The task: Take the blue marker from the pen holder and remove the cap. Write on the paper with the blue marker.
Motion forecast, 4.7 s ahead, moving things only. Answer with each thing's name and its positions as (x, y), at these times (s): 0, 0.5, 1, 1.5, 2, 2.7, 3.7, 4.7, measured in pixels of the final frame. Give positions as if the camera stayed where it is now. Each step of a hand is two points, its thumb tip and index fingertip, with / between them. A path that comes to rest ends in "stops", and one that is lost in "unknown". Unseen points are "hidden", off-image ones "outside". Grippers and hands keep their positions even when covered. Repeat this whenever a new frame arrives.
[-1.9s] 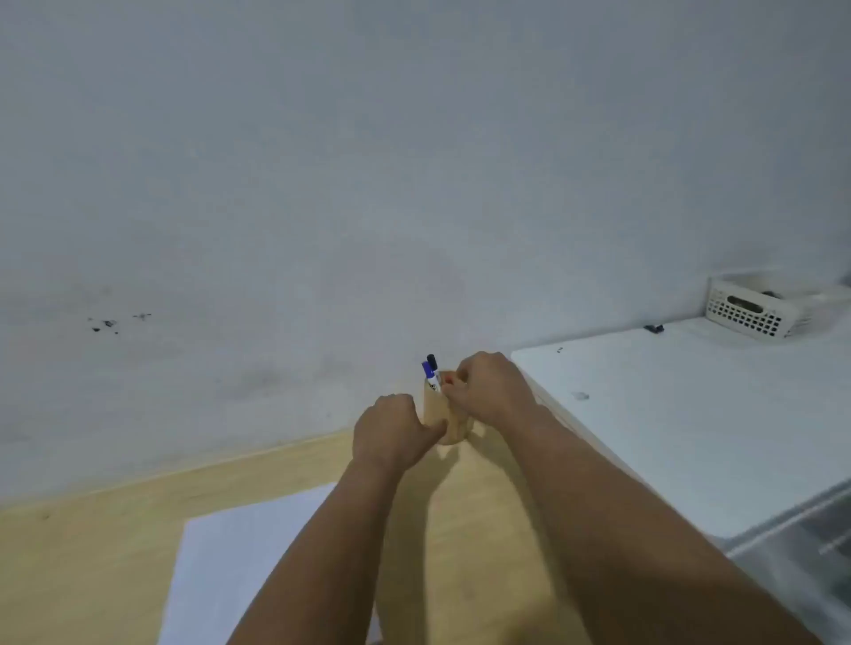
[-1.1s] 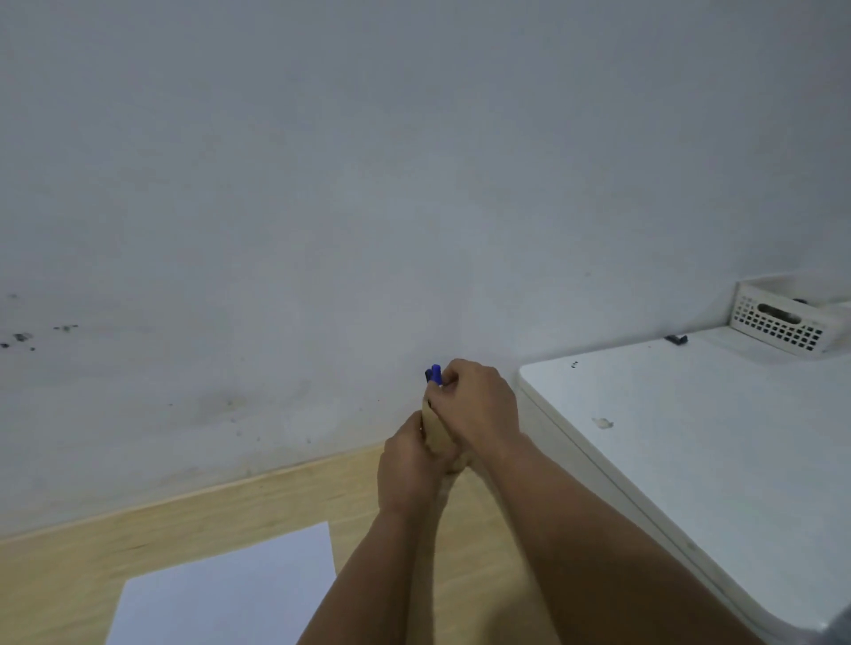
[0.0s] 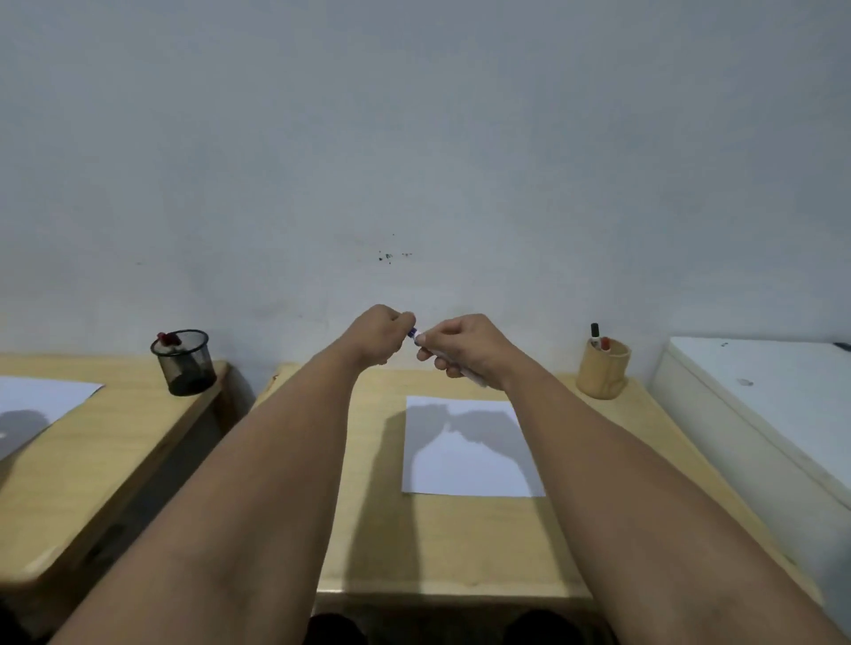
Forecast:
blue marker: (449, 360) (481, 363) (484, 353) (465, 376) (443, 375) (438, 383) (431, 384) (447, 383)
blue marker cap: (411, 331) (399, 359) (389, 382) (381, 401) (381, 401) (381, 401) (381, 401) (388, 389)
left hand: (402, 319)/(397, 343) (384, 380)/(365, 387) (395, 395)/(375, 390) (418, 472)/(406, 419) (416, 479)/(395, 418) (412, 489)/(378, 417) (413, 488)/(378, 416) (385, 386)/(384, 382)
right hand: (423, 346)/(424, 354) (475, 347)/(463, 339) (457, 354)/(453, 351) (443, 376)/(437, 383) (422, 366)/(420, 383) (416, 387)/(421, 401) (412, 391)/(414, 402) (443, 373)/(433, 367)

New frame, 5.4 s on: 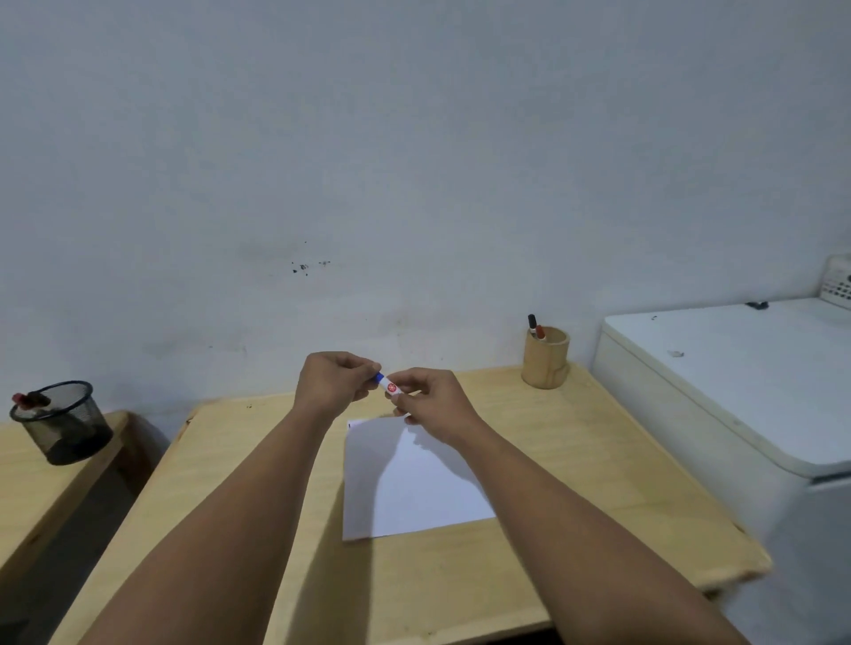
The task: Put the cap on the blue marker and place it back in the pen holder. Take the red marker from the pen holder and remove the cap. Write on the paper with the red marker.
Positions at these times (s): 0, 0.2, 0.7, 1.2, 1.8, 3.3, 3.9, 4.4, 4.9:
blue marker: (395, 391) (433, 375) (564, 301) (537, 328) stops
blue marker cap: (379, 378) (423, 363) (574, 267) (535, 318) stops
red marker: (540, 334) (540, 334) (540, 334) (539, 329) (557, 284) (425, 407) (422, 363) (402, 385) (382, 400)
red marker cap: (540, 331) (540, 331) (540, 331) (538, 327) (554, 263) hidden hidden (291, 438) (291, 438)
left hand: (376, 370)/(375, 376) (422, 351)/(423, 358) (555, 362)/(509, 333) (555, 358)/(545, 337) (527, 338)/(511, 329) (307, 408)/(278, 438) (320, 422)/(290, 424) (358, 523)/(344, 450) (366, 533)/(346, 456)
right hand: (393, 394)/(388, 387) (433, 377)/(431, 372) (568, 283)/(575, 280) (536, 332)/(540, 332) (558, 274)/(554, 276) (408, 387)/(410, 377) (391, 365)/(389, 358) (371, 381)/(367, 394) (352, 390)/(355, 414)

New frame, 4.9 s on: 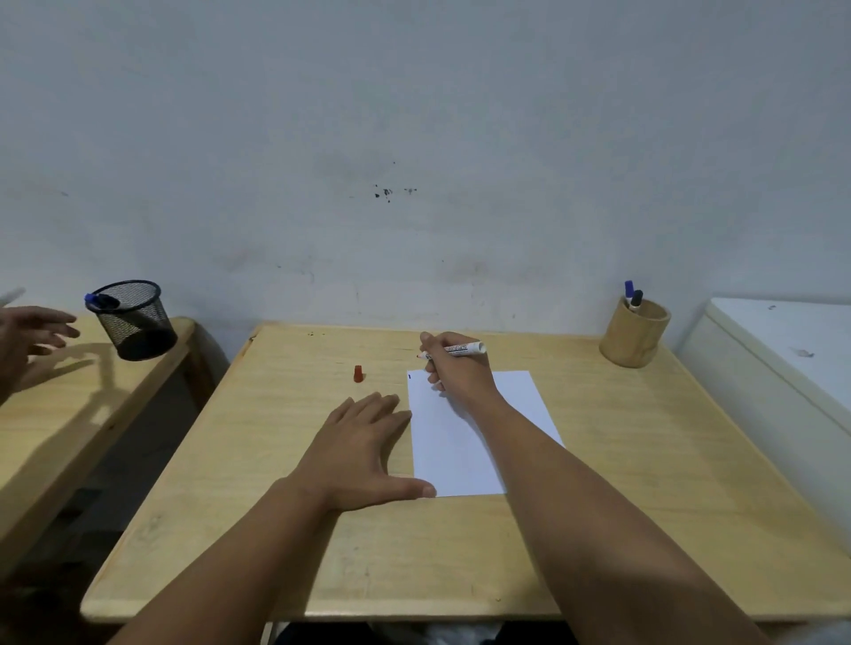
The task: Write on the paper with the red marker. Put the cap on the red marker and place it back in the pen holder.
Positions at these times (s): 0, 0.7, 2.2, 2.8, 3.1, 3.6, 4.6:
red marker: (455, 350) (453, 362) (445, 364) (456, 349) (460, 331) (450, 366) (623, 343)
red marker cap: (358, 374) (358, 374) (358, 374) (358, 374) (358, 374) (436, 358) (603, 325)
left hand: (432, 485)/(412, 402) (431, 486)/(383, 395) (433, 486)/(383, 396) (435, 485)/(384, 396) (381, 377)/(364, 347) (377, 357)/(378, 345) (591, 312)/(594, 315)
right hand: (425, 335)/(424, 360) (424, 363)/(433, 377) (415, 362)/(421, 379) (412, 340)/(428, 356) (439, 333)/(437, 321) (449, 366)/(447, 350) (613, 356)/(605, 339)

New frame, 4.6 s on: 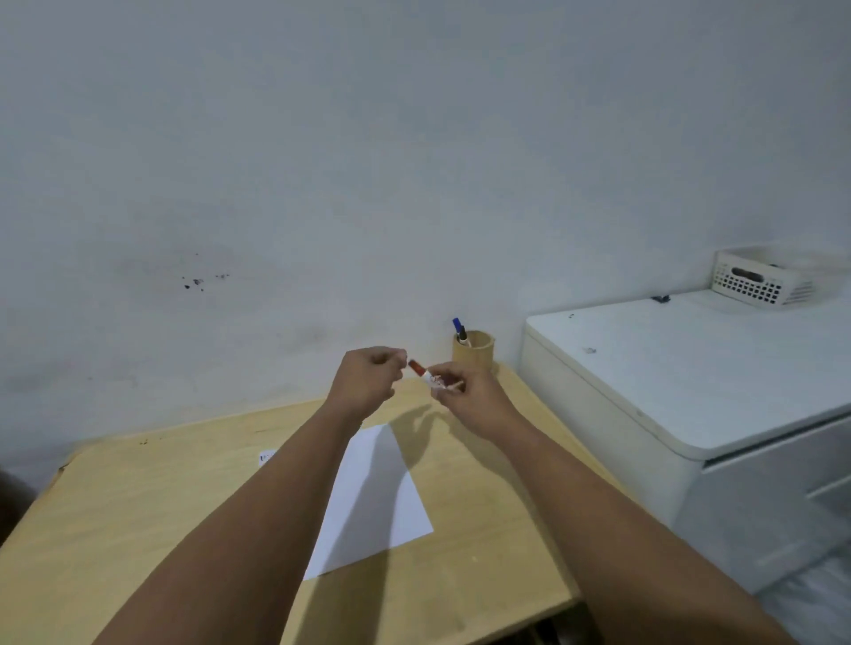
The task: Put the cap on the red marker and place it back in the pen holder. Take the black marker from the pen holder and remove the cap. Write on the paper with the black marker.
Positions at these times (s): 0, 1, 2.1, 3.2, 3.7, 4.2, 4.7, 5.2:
red marker: (433, 380) hidden (476, 334) stops
red marker cap: (416, 367) hidden (476, 321) stops
black marker: (465, 342) (466, 325) (255, 430) (323, 371) (303, 407) (307, 423) (303, 427) (301, 427)
black marker cap: (461, 334) (465, 321) (186, 411) (201, 482) stops
left hand: (400, 360)/(407, 360) (479, 362)/(472, 339) (177, 376)/(172, 427) (238, 483)/(204, 466) (263, 580)/(233, 489) (266, 579)/(225, 496) stops
right hand: (436, 392)/(427, 378) (458, 325)/(462, 323) (195, 427)/(204, 429) (300, 391)/(301, 390) (270, 410)/(272, 423) (279, 417)/(283, 441) (278, 435)/(284, 447) (278, 438)/(284, 452)

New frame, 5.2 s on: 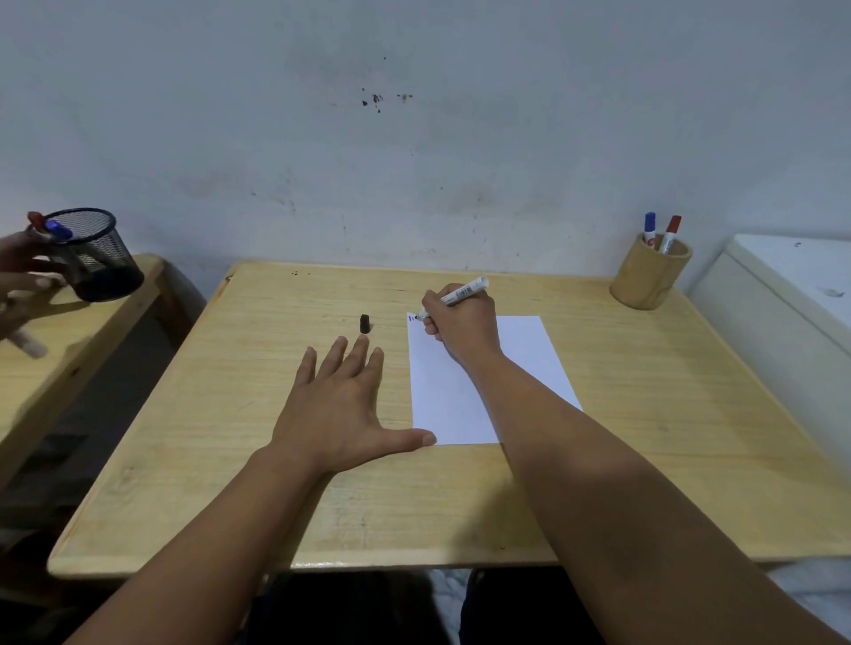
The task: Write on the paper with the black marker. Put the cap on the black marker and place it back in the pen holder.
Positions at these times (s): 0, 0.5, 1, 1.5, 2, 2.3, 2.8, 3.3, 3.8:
black marker: (455, 297) (454, 296) (476, 262) (493, 268) (482, 283) (486, 308) (500, 295) (626, 282) (695, 214)
black marker cap: (364, 323) (364, 323) (364, 323) (378, 304) (407, 268) (426, 252) (479, 268) (613, 267) (729, 176)
left hand: (434, 432)/(378, 343) (433, 431)/(379, 342) (385, 333)/(367, 295) (368, 300)/(370, 283) (395, 266)/(399, 257) (413, 246)/(416, 242) (468, 259)/(469, 255) (613, 245)/(611, 257) (674, 280)/(621, 237)
right hand: (431, 301)/(434, 317) (429, 303)/(437, 317) (437, 252)/(444, 270) (498, 297)/(468, 247) (485, 276)/(462, 254) (474, 286)/(474, 271) (489, 292)/(488, 280) (618, 293)/(616, 277) (708, 196)/(712, 196)

